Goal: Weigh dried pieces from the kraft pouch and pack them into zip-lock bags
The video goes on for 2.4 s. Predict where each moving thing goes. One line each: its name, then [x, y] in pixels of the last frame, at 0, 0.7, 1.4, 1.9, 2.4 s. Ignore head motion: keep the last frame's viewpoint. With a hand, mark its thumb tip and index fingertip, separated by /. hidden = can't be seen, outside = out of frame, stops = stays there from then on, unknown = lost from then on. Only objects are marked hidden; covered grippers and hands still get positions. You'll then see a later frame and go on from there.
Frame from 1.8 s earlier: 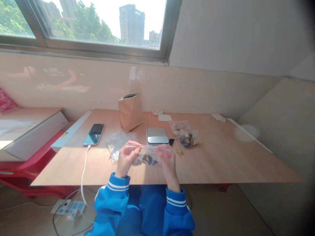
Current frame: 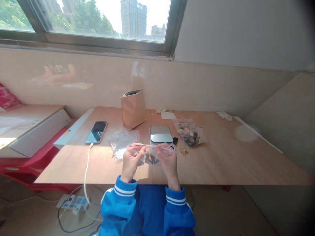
clear zip-lock bag of dried pieces: [151, 155] [150, 157] [151, 156] [149, 156] [159, 157]
left hand: [145, 147]/[146, 148] [147, 150]/[148, 153] [150, 150]/[151, 153] [140, 143]/[143, 149] unknown
right hand: [156, 147]/[156, 149] [153, 150]/[153, 151] [151, 148]/[150, 152] [157, 147]/[153, 148] [184, 140]/[170, 144]

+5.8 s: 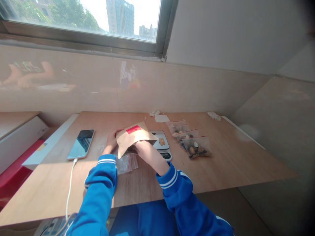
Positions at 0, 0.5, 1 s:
brown kraft pouch: [133, 136] [133, 128] [132, 128]
right hand: [133, 143]/[126, 144] [158, 130]/[155, 128] [155, 136]/[153, 134]

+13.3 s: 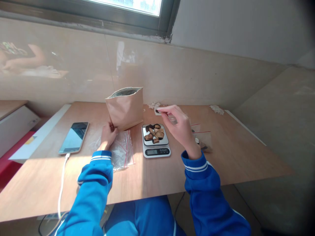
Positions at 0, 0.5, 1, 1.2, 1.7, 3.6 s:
clear zip-lock bag with red seal: hidden hidden [116, 149] [119, 152] [139, 153] hidden
long dark dried strip: [158, 111] [181, 162] stops
left hand: [117, 129]/[116, 124] [98, 127]/[97, 125] [119, 141]/[118, 145] [135, 149]/[133, 154] [124, 140]/[122, 151] unknown
right hand: [164, 113]/[157, 112] [181, 161]/[176, 157] [168, 162]/[161, 158] [140, 156]/[137, 158] [161, 144]/[160, 151] [144, 140]/[143, 132]

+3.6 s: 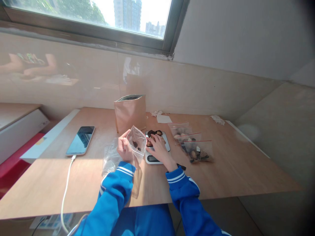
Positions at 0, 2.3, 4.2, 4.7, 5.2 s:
clear zip-lock bag with red seal: hidden [136, 145] [136, 144] [136, 144] [135, 138]
bunch of brown dried slices: [154, 136] [151, 136] [136, 143] [135, 144] [134, 138]
right hand: [147, 146]/[146, 138] [149, 135]/[149, 136] unknown

